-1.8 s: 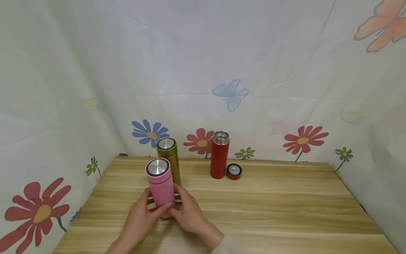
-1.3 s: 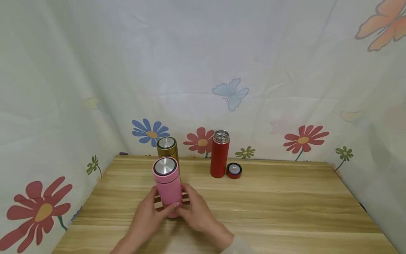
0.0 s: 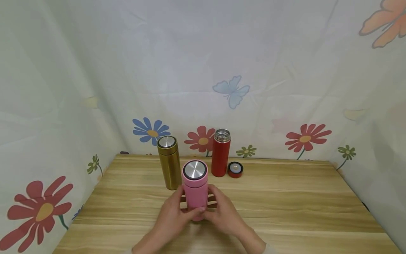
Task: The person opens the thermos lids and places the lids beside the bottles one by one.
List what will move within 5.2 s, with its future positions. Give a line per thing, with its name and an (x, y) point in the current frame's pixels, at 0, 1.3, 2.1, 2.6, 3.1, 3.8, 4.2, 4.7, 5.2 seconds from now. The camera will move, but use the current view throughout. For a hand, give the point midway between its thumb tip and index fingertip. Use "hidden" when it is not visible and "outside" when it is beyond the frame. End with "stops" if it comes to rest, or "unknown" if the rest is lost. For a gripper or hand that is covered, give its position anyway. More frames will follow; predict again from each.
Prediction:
pink thermos bottle: (197, 195) (222, 201) (224, 206) (224, 211) (224, 213) stops
pink thermos lid with silver top: (195, 172) (225, 179) (226, 184) (227, 190) stops
left hand: (196, 194) (220, 199) (222, 203) (226, 212) (224, 219) (222, 220) (222, 220) stops
right hand: (194, 197) (215, 204) (221, 211) (223, 216) (222, 218) (223, 203) (221, 190) (213, 194) (213, 194)

